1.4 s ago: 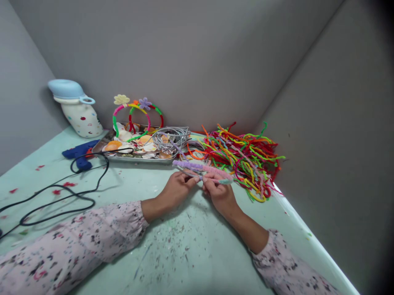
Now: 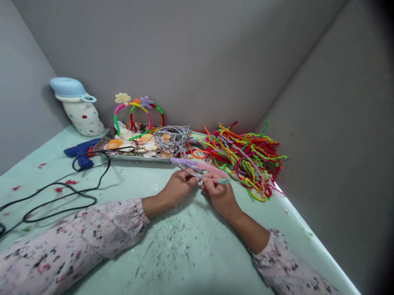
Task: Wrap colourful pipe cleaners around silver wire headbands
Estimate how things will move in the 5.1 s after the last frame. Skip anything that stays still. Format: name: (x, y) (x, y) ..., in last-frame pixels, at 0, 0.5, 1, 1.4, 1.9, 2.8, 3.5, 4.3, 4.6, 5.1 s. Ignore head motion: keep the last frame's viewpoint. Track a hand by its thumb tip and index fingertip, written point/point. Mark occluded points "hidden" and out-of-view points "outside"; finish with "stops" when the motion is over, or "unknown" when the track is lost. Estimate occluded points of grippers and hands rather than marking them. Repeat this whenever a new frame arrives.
pastel-wrapped wire headband: (204, 167) (200, 173) (200, 174) (203, 172) (200, 175) (203, 174) (218, 172) (233, 144) (225, 142) (222, 141)
lilac pipe cleaner: (182, 152) (182, 153) (183, 153) (183, 153) (184, 154) (183, 153) (181, 155) (172, 159) (168, 162) (168, 169)
left hand: (199, 178)/(201, 185) (199, 177)/(200, 182) (198, 178)/(197, 184) (198, 178)/(199, 183) (198, 180)/(195, 185) (199, 177)/(199, 185) (200, 175)/(201, 175) (198, 175)/(197, 169) (201, 176)/(204, 176) (203, 177)/(205, 178)
right hand: (204, 178)/(202, 187) (207, 181)/(204, 186) (206, 182)/(203, 185) (206, 181)/(201, 183) (205, 184)/(201, 183) (206, 182)/(203, 186) (214, 169)/(212, 175) (209, 172)/(209, 177) (206, 173)/(206, 185) (207, 175)/(207, 185)

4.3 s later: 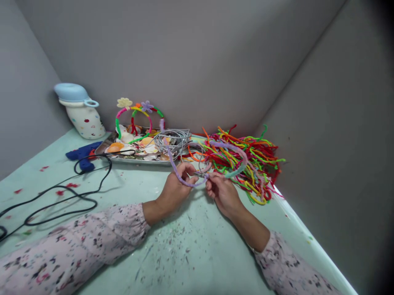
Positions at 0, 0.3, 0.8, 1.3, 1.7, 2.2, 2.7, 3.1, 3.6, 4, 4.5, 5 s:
pastel-wrapped wire headband: (233, 148) (224, 147) (221, 146) (221, 148) (221, 149) (219, 150) (217, 152) (216, 150) (212, 155) (210, 155) (208, 156) (202, 160)
lilac pipe cleaner: (172, 163) (168, 166) (168, 173) (167, 197) (168, 196) (167, 180) (167, 183) (167, 178) (164, 177) (162, 180) stops
left hand: (197, 179)/(197, 173) (201, 180)/(204, 180) (202, 181)/(205, 183) (202, 183)/(202, 183) (204, 182)/(201, 183) (200, 182)/(202, 182) (201, 182)/(201, 182) (199, 180)/(201, 186) (196, 180)/(196, 184) stops
right hand: (209, 176)/(209, 181) (205, 177)/(205, 189) (206, 179)/(206, 189) (205, 180)/(205, 190) (204, 179)/(203, 190) (203, 179)/(202, 188) (204, 179)/(202, 189) (202, 179)/(201, 192) (200, 181)/(199, 186) (200, 181)/(199, 187) (199, 183)/(198, 189) (200, 184)/(198, 196)

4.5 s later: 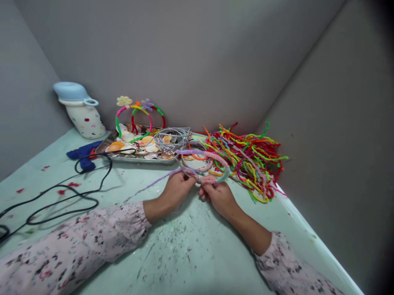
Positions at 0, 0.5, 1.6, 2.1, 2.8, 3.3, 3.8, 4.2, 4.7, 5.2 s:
pastel-wrapped wire headband: (209, 154) (203, 158) (204, 158) (208, 154) (205, 159) (209, 153) (219, 149) (224, 150) (211, 170) (200, 197)
lilac pipe cleaner: (162, 179) (162, 179) (163, 181) (163, 181) (164, 182) (163, 183) (167, 174) (175, 158) (167, 169) (163, 170)
left hand: (198, 176)/(197, 182) (197, 175)/(196, 181) (197, 175)/(197, 180) (197, 174)/(198, 180) (197, 175)/(198, 182) (195, 177)/(196, 183) (201, 177)/(202, 174) (201, 175)/(194, 152) (203, 178)/(201, 181) (200, 177)/(197, 182)
right hand: (200, 181)/(199, 187) (201, 182)/(199, 194) (202, 184)/(200, 193) (201, 183)/(200, 189) (202, 182)/(201, 189) (201, 183)/(200, 188) (204, 179)/(204, 185) (207, 177)/(206, 183) (205, 178)/(204, 184) (203, 182)/(200, 183)

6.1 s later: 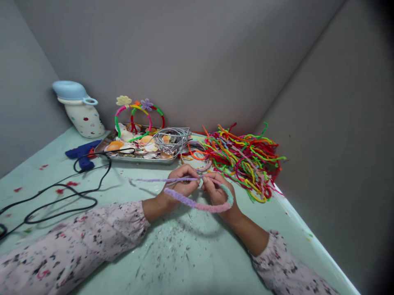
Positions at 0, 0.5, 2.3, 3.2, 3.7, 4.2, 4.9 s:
pastel-wrapped wire headband: (201, 207) (203, 200) (196, 194) (215, 153) (218, 154) (216, 160) (209, 163)
lilac pipe cleaner: (164, 180) (162, 182) (156, 176) (156, 169) (161, 162) (163, 172) (157, 182)

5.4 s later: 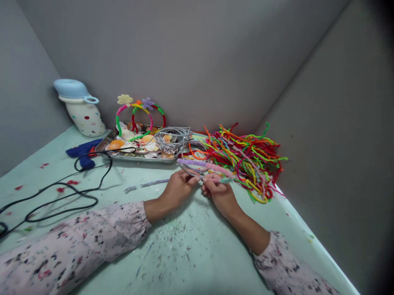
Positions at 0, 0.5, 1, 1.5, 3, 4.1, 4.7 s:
pastel-wrapped wire headband: (209, 166) (208, 162) (208, 162) (206, 164) (198, 178) (249, 144) (230, 143)
lilac pipe cleaner: (158, 182) (164, 174) (165, 173) (165, 172) (164, 170) (174, 166) (163, 171)
left hand: (200, 177)/(203, 179) (199, 178)/(202, 184) (200, 179)/(201, 186) (200, 181)/(200, 188) (200, 180)/(201, 185) (202, 184)/(209, 185) (202, 177)/(207, 175)
right hand: (203, 178)/(203, 183) (203, 179)/(203, 184) (202, 179)/(203, 184) (202, 179)/(202, 185) (205, 186)/(200, 185) (216, 170)/(218, 177) (207, 177)/(206, 182)

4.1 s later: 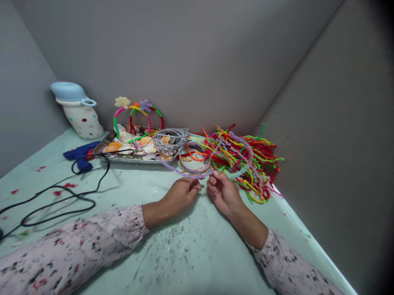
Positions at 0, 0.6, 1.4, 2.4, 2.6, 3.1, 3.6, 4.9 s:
pastel-wrapped wire headband: (246, 147) (227, 146) (222, 144) (221, 144) (221, 144) (222, 146) (221, 148) (215, 154)
lilac pipe cleaner: (172, 168) (161, 173) (159, 186) (159, 183) (162, 175) (167, 170) (166, 173) (168, 165)
left hand: (200, 186)/(207, 187) (200, 179)/(205, 177) (200, 179)/(203, 182) stops
right hand: (214, 172)/(216, 179) (205, 179)/(204, 184) (204, 179)/(204, 184) (204, 178)/(203, 185) (204, 178)/(204, 185) (203, 178)/(202, 184) (202, 178)/(201, 183) (200, 179)/(198, 183)

